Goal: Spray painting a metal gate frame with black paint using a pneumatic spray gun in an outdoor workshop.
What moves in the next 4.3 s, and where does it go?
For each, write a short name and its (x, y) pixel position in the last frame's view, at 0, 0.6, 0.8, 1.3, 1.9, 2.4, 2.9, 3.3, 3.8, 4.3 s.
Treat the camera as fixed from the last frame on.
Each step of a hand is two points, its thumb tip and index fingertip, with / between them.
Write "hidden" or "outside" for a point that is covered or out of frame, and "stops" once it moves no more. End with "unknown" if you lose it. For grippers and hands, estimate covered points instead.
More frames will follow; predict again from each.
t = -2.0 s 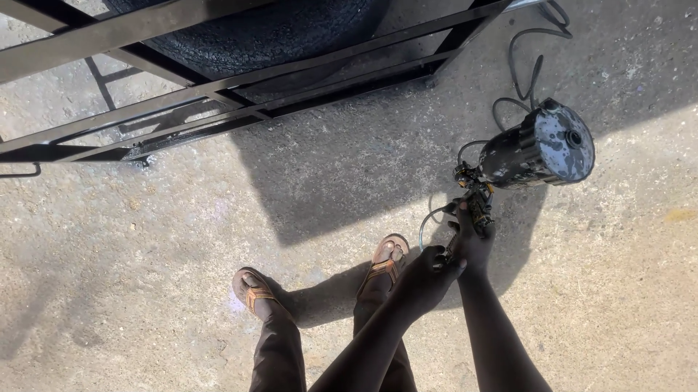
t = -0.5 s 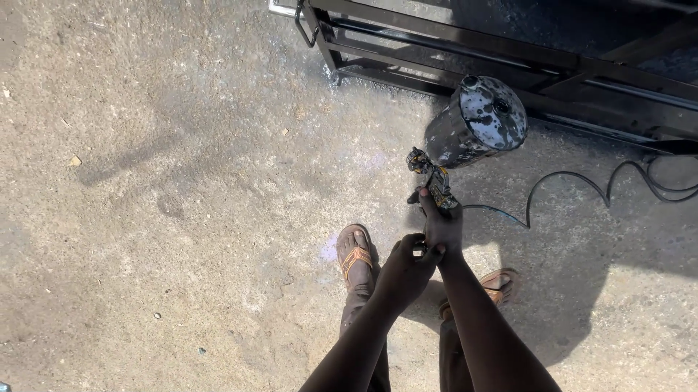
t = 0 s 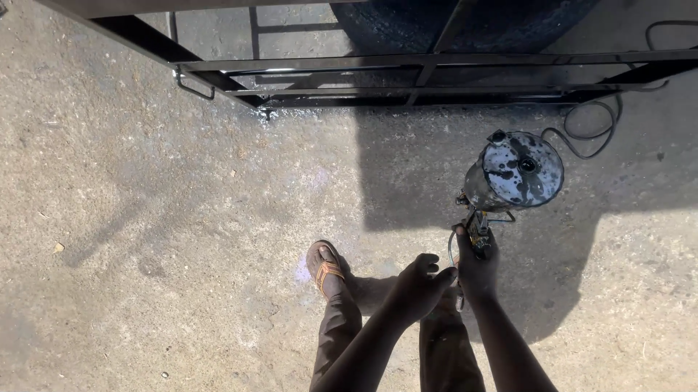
paint spray gun with cup: (496, 191) outside outside outside outside outside outside outside hidden hidden
coiled air hose: (583, 131) outside outside outside outside outside outside outside hidden hidden
left hand: (457, 271)/(438, 267) (692, 326)/(637, 306) outside/(651, 315) (676, 307)/(626, 289) outside/(697, 315) outside outside outside unknown
right hand: (458, 229)/(464, 231) (697, 296)/(684, 313) outside/(679, 258) outside/(696, 255) outside outside outside outside unknown

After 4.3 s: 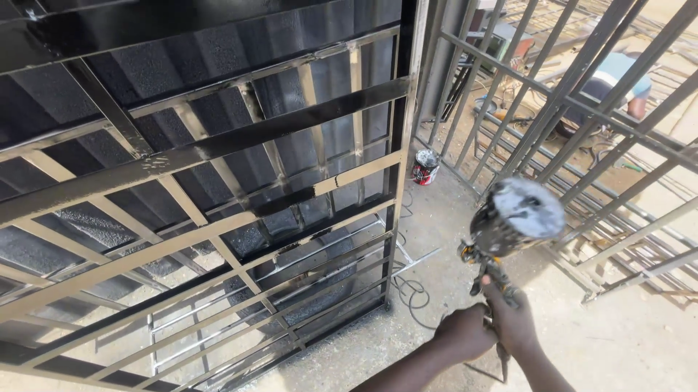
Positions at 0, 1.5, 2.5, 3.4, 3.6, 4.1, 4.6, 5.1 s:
paint spray gun with cup: (499, 240) (495, 152) hidden outside outside outside outside outside
coiled air hose: (414, 294) (437, 234) outside outside outside outside outside outside
left hand: (499, 332)/(492, 326) (578, 260)/(569, 253) unknown
right hand: (485, 279)/(482, 285) (513, 193)/(524, 225) unknown

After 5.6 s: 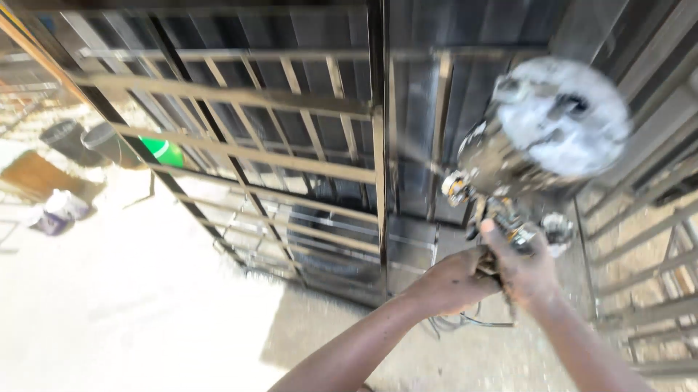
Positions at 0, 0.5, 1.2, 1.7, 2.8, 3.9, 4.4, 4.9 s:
paint spray gun with cup: (513, 180) (434, 322) (432, 325) (398, 377) (684, 254) outside outside outside
coiled air hose: (464, 321) (463, 286) (468, 288) (420, 335) (536, 356) (650, 108) (598, 91) (596, 102)
left hand: (499, 283)/(499, 285) (422, 378)/(422, 379) (386, 378)/(390, 378) (311, 384)/(314, 382) (574, 288)/(569, 294) outside outside outside
right hand: (485, 225)/(483, 234) (424, 345)/(425, 358) (410, 349)/(404, 363) outside (651, 280)/(643, 299) outside outside outside

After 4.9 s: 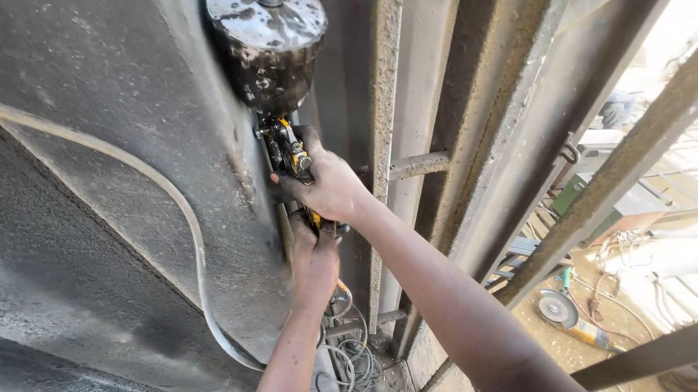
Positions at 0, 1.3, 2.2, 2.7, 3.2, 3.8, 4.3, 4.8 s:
paint spray gun with cup: (278, 114) (301, 141) (305, 139) hidden hidden hidden hidden hidden
left hand: (319, 217)/(313, 206) (334, 278)/(326, 274) (366, 269)/(338, 246) outside outside unknown
right hand: (276, 182)/(298, 127) (287, 197)/(324, 154) (311, 200)/(333, 148) unknown

